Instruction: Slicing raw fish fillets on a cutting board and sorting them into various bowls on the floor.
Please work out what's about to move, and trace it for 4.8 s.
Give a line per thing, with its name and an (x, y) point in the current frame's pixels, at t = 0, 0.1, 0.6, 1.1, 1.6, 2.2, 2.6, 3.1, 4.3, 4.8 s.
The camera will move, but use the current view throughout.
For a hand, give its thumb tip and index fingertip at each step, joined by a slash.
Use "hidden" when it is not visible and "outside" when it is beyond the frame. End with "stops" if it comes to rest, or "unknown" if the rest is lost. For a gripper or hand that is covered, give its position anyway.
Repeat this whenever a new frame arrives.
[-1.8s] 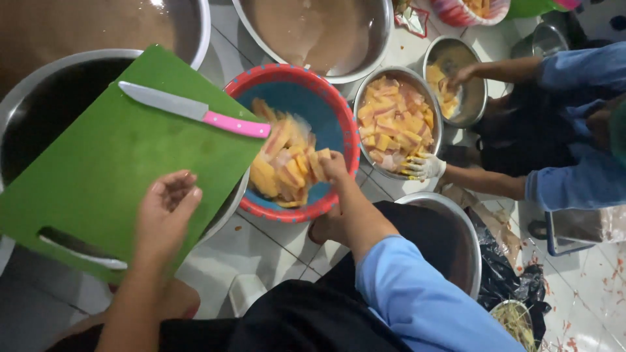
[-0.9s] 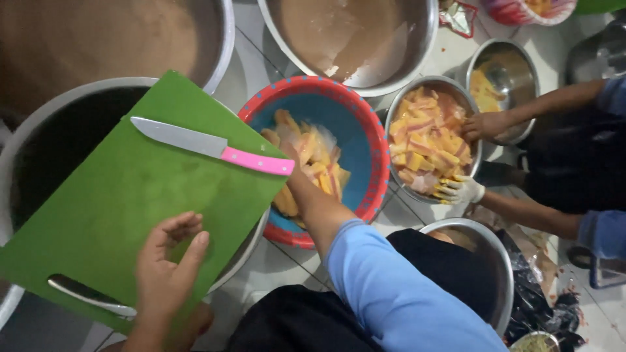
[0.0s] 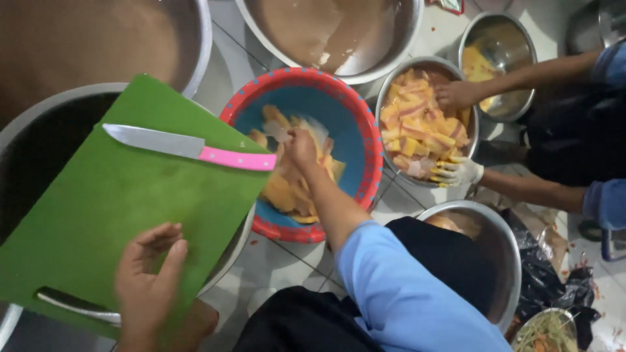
pink-handled knife: (191, 148) (191, 148) (191, 148) (191, 148) (191, 148) (191, 148) (186, 157) (179, 257) (207, 228) (205, 187)
yellow fish fillet with pink stripe: hidden hidden hidden (274, 136) (201, 228) (175, 234) (177, 233) (182, 222) (195, 224) (183, 232)
left hand: (181, 250)/(173, 234) (181, 249)/(171, 232) (191, 245)/(181, 226) (188, 254)/(180, 236) (190, 242)/(165, 210) (150, 235)/(151, 215) (129, 243)/(128, 224) (179, 259)/(149, 238) (192, 258)/(169, 249) (182, 254)/(167, 233)
right hand: (287, 146)/(289, 135) (290, 146)/(291, 134) (248, 136)/(257, 134) (269, 142)/(268, 123) (231, 243)/(207, 223) (180, 208)/(170, 185) (209, 169)/(191, 153) (208, 272)/(186, 252) (232, 240)/(197, 230) (191, 245)/(166, 226)

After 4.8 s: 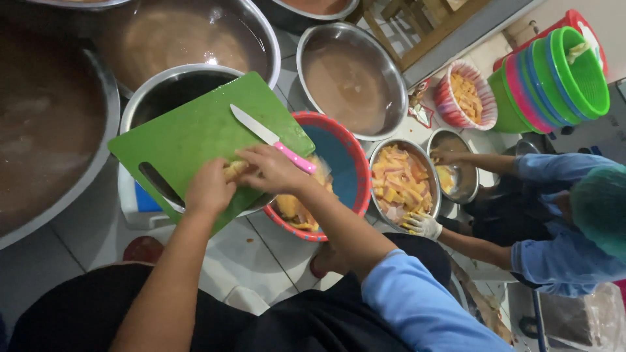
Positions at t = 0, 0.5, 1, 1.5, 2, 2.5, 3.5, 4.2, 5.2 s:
pink-handled knife: (272, 139) (272, 139) (272, 139) (272, 139) (272, 139) (272, 139) (272, 139) (272, 139) (240, 163)
yellow fish fillet with pink stripe: (238, 171) (259, 182) (316, 192) (317, 202) hidden hidden hidden hidden hidden
short yellow fish fillet: hidden hidden hidden hidden hidden (300, 150) (324, 139) (233, 157) (227, 152)
small triangular ice piece: hidden hidden hidden hidden hidden hidden hidden (249, 133) (239, 121)
left hand: (232, 185)/(226, 168) (247, 193)/(243, 178) (266, 200)/(262, 180) (268, 186)/(263, 170) (264, 174)/(258, 161) (245, 169)/(238, 154) (243, 166)/(238, 149) (224, 176)/(218, 152) (230, 176)/(208, 162)
right hand: (247, 174)/(238, 153) (267, 194)/(266, 180) (336, 190)/(331, 183) (329, 200)/(330, 198) (331, 199)/(332, 195) (302, 155)/(307, 152) (326, 135)/(322, 126) (244, 146)/(249, 128) (261, 178)/(250, 162)

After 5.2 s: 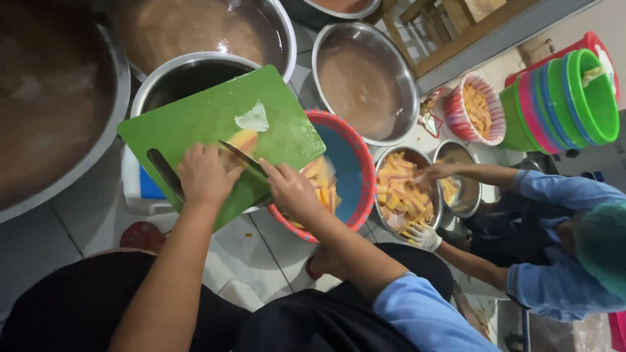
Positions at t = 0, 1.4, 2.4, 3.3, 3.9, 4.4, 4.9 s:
pink-handled knife: (253, 163) (302, 131) stops
short yellow fish fillet: (238, 148) (239, 162) (312, 182) hidden hidden hidden hidden
left hand: (238, 173)/(216, 157) (232, 176)/(229, 166) (307, 183)/(304, 176) (284, 176)/(284, 152) (283, 173)/(280, 152) stops
right hand: (272, 180)/(263, 162) (244, 159)/(242, 132) (318, 188)/(321, 174) (324, 167)/(321, 166) (308, 175)/(310, 177) (293, 193)/(293, 190) (297, 220)/(305, 197)

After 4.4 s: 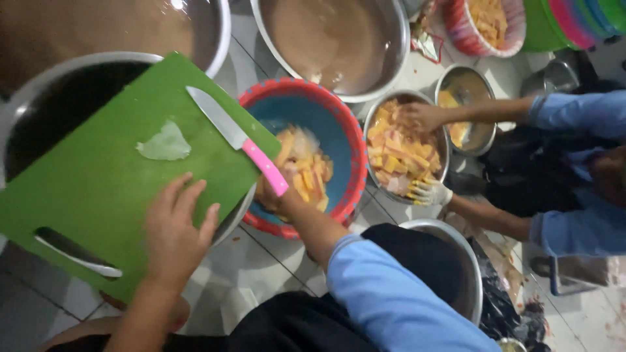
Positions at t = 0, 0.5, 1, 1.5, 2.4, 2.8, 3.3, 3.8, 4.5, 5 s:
left hand: (214, 206)/(201, 183) (210, 207)/(198, 184) (211, 207)/(199, 184) (217, 209)/(206, 186) (214, 210)/(203, 187) (215, 209)/(203, 186) (221, 207)/(209, 185) (218, 204)/(208, 182) (222, 207)/(214, 185) (222, 208)/(214, 185)
right hand: (269, 179)/(269, 175) (279, 211)/(282, 183) (313, 175)/(317, 168) (275, 187)/(299, 172) (260, 182)/(277, 169) (250, 192)/(252, 187) (283, 168)/(284, 161) (296, 170)/(300, 164) (292, 194)/(292, 178) (282, 191)/(285, 188)

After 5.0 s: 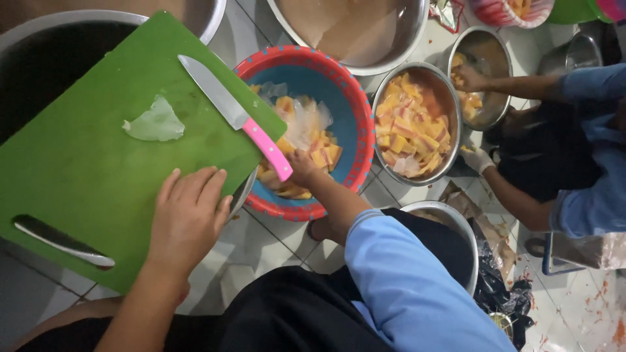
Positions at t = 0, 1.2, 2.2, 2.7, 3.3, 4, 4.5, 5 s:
long yellow-pink fish fillet: hidden hidden (339, 146) (193, 187) (173, 217) (171, 220) (177, 219) (170, 199)
large translucent ice sheet: hidden hidden (385, 179) outside outside hidden hidden hidden
left hand: (231, 197)/(222, 171) (234, 200)/(228, 175) (241, 211)/(231, 183) (167, 172)/(159, 171) (133, 187)/(107, 178) (125, 190)/(111, 176) (138, 182)/(123, 173) (142, 184)/(129, 163)
right hand: (287, 173)/(290, 169) (339, 143)/(336, 135) (333, 153)/(324, 138) (208, 171)/(213, 160) (128, 173)/(158, 165) (158, 164)/(154, 158) (169, 175)/(154, 165) (189, 217)/(188, 180)

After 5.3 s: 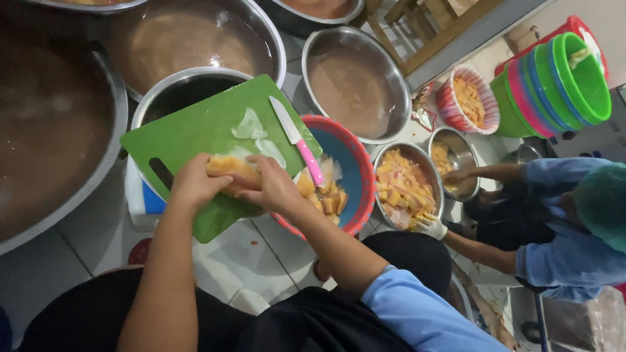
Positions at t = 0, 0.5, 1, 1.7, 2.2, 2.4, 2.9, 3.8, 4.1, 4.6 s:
pink-handled knife: (295, 139) (295, 139) (295, 139) (295, 139) (295, 139) (295, 139) (295, 139) (293, 139) (303, 152) (264, 188)
long yellow-pink fish fillet: (234, 171) (229, 165) (230, 176) (234, 191) (231, 171) (242, 182) (248, 190) (246, 169) (248, 178) (252, 172)
large translucent ice sheet: (241, 154) (241, 154) (241, 154) (241, 154) (241, 154) (241, 154) (208, 122) (189, 107) stops
left hand: (229, 182)/(215, 164) (231, 178)/(215, 159) (228, 190)/(224, 175) (228, 204)/(231, 189) (228, 185)/(220, 167) (232, 194)/(226, 179) (233, 203)/(215, 172) (238, 185)/(213, 169) (204, 187)/(203, 172) (243, 192)/(222, 165)
right hand: (239, 195)/(249, 157) (241, 186)/(243, 157) (242, 195)/(244, 169) (248, 212)/(245, 187) (255, 187)/(244, 165) (262, 193)/(252, 170) (245, 139)/(240, 115) (295, 157)/(304, 138) (304, 169)/(311, 165) (280, 214)/(273, 190)

